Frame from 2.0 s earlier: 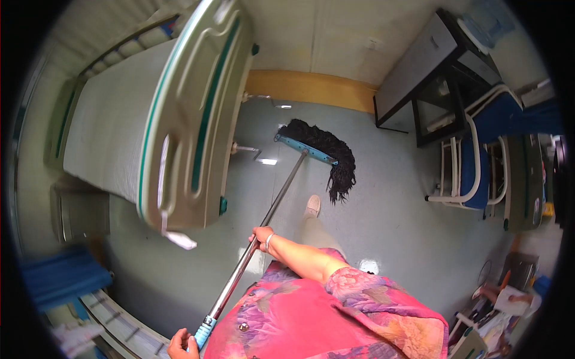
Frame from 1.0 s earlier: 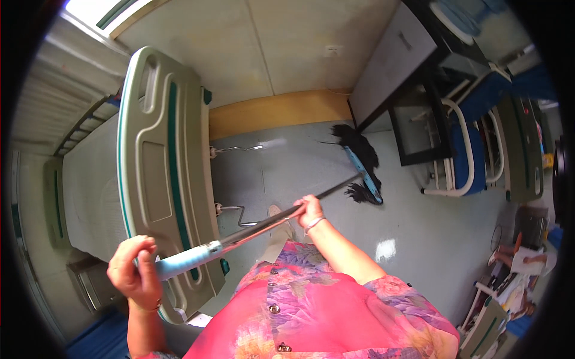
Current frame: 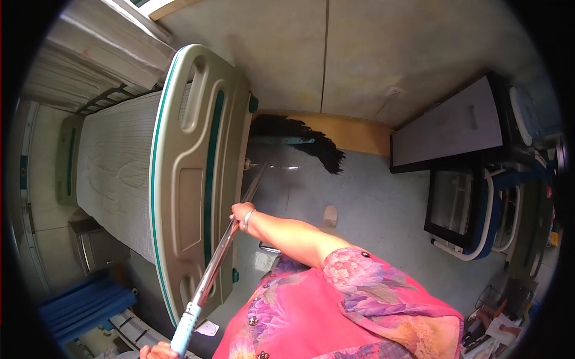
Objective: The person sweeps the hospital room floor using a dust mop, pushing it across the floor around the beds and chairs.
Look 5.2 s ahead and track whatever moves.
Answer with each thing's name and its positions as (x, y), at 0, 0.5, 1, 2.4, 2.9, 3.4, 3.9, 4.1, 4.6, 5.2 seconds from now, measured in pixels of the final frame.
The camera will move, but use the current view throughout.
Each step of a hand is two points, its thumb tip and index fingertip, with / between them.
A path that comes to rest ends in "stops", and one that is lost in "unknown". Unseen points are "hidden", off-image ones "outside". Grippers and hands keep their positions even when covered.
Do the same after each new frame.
dust mop with black strands and metal handle: (249, 196) (304, 171) (379, 179) (263, 193) (290, 195) (327, 239) (351, 269) (349, 270) (374, 253) (424, 252)
left hand: (146, 354)/(146, 347) (98, 282)/(97, 263) (185, 209)/(207, 188) outside unknown
right hand: (234, 210)/(231, 210) (275, 180)/(276, 181) (351, 179)/(351, 181) (240, 194)/(240, 196) (259, 198)/(259, 200) (299, 222)/(297, 225) (323, 249)/(323, 250) (315, 254)/(315, 254) (316, 246)/(315, 247) (393, 231)/(390, 233)

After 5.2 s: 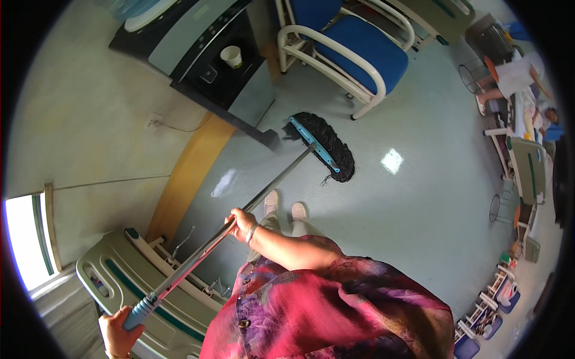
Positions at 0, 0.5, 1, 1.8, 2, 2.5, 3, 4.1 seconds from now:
dust mop with black strands and metal handle: (261, 195) (324, 186) (290, 192) (372, 148) (397, 133) (450, 137) (474, 144) (469, 242)
left hand: (141, 330)/(130, 315) (191, 235)/(189, 218) (126, 268)/(126, 255) (244, 213)/(246, 192) (294, 112)/(289, 107) (446, 66)/(442, 58) (483, 67)/(483, 66) (476, 209)/(477, 208)
right hand: (232, 210)/(232, 214) (315, 183)/(318, 187) (252, 199)/(251, 201) (327, 159)/(327, 160) (351, 133)/(350, 134) (414, 128)/(413, 129) (445, 134)/(444, 135) (452, 230)/(451, 231)

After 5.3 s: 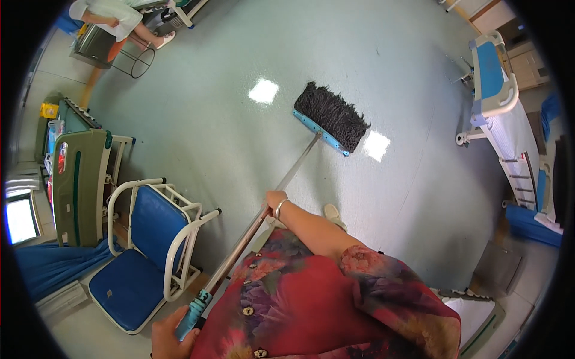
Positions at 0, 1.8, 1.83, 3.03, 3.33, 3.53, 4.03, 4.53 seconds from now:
dust mop with black strands and metal handle: (284, 182) (301, 296) (302, 294) (373, 150) (383, 100) (387, 67) (396, 33) (410, 10)
left hand: (198, 333)/(189, 312) outside outside (348, 262)/(336, 251) (368, 178)/(369, 181) (375, 115)/(378, 127) (395, 55)/(397, 65) (418, 12)/(418, 23)
right hand: (270, 199)/(270, 203) (294, 303)/(293, 304) (294, 300)/(294, 302) (349, 174)/(349, 176) (354, 125)/(354, 128) (360, 92)/(360, 95) (374, 57)/(373, 59) (389, 28)/(388, 31)

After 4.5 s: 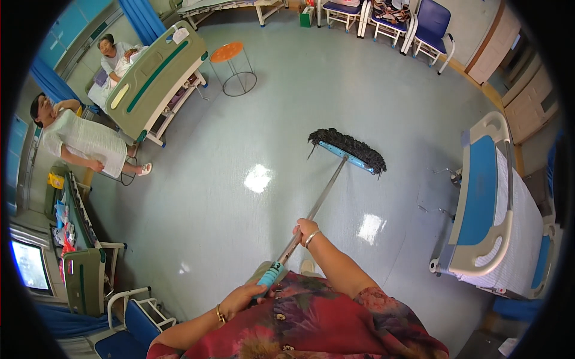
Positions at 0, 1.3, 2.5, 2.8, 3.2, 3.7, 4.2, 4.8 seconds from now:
dust mop with black strands and metal handle: (320, 200) (358, 80) (389, 43) (398, 41) (422, 41) (448, 43) (423, 37) (405, 46)
left hand: (266, 285)/(274, 289) (326, 80)/(331, 86) (351, 14)/(352, 16) (369, 14)/(369, 16) (402, 17)/(401, 19) (437, 41)/(436, 43) (392, 12)/(389, 16) (373, 1)/(368, 3)
right hand: (299, 221)/(298, 222) (338, 102)/(337, 104) (367, 49)/(366, 52) (381, 48)/(381, 50) (410, 47)/(409, 48) (435, 74)/(434, 73) (418, 69)/(416, 68) (387, 53)/(385, 54)

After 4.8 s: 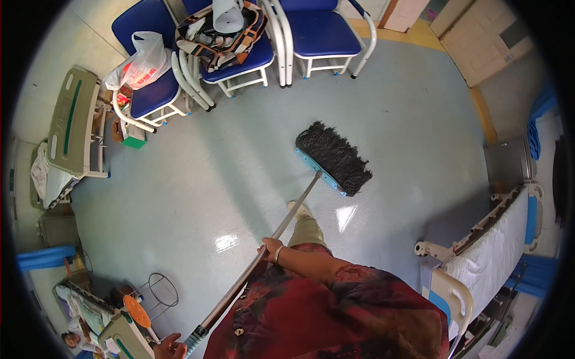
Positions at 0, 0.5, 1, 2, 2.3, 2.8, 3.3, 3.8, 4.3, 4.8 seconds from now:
dust mop with black strands and metal handle: (286, 223) (304, 194) (231, 291) (189, 279) (173, 252) (162, 226) (135, 227) (129, 208) (93, 174) (90, 168)
left hand: (180, 346)/(177, 336) (200, 296)/(196, 290) (169, 348)/(168, 342) outside outside/(209, 358) (183, 337)/(188, 336) (134, 330)/(138, 330) (96, 321)/(100, 323) (47, 258)/(51, 261) (38, 207)/(44, 211)
right hand: (263, 239)/(261, 242) (307, 202)/(306, 203) (263, 224)/(264, 228) (234, 293)/(237, 292) (206, 276)/(208, 275) (184, 250)/(188, 249) (164, 238)/(166, 240) (159, 226)/(163, 227) (123, 182)/(123, 183) (135, 162)/(135, 160)

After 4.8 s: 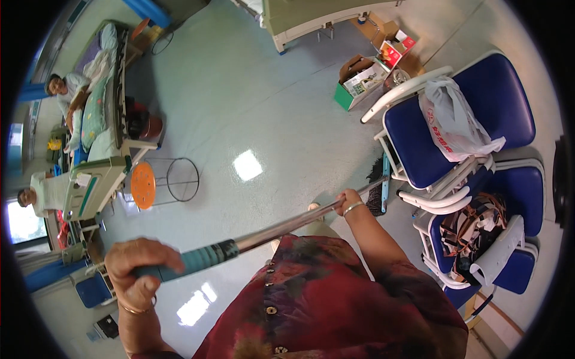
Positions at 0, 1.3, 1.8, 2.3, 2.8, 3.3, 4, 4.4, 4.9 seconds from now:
dust mop with black strands and metal handle: (332, 207) (204, 210) (215, 262) (223, 274) (215, 278) (198, 256) (157, 202) (155, 171) (165, 135)
left hand: (164, 287)/(167, 256) (148, 336)/(146, 330) (135, 346)/(128, 341) (146, 348)/(138, 342) (147, 346)/(140, 339) (115, 315)/(108, 307) (64, 222)/(64, 216) (39, 201)/(40, 194) (53, 139)/(56, 137)
right hand: (340, 191)/(344, 194) (227, 198)/(229, 198) (246, 230)/(246, 229) (260, 223)/(261, 222) (255, 228)/(256, 227) (249, 219)/(250, 219) (208, 211)/(207, 213) (182, 184)/(181, 186) (162, 147)/(162, 149)

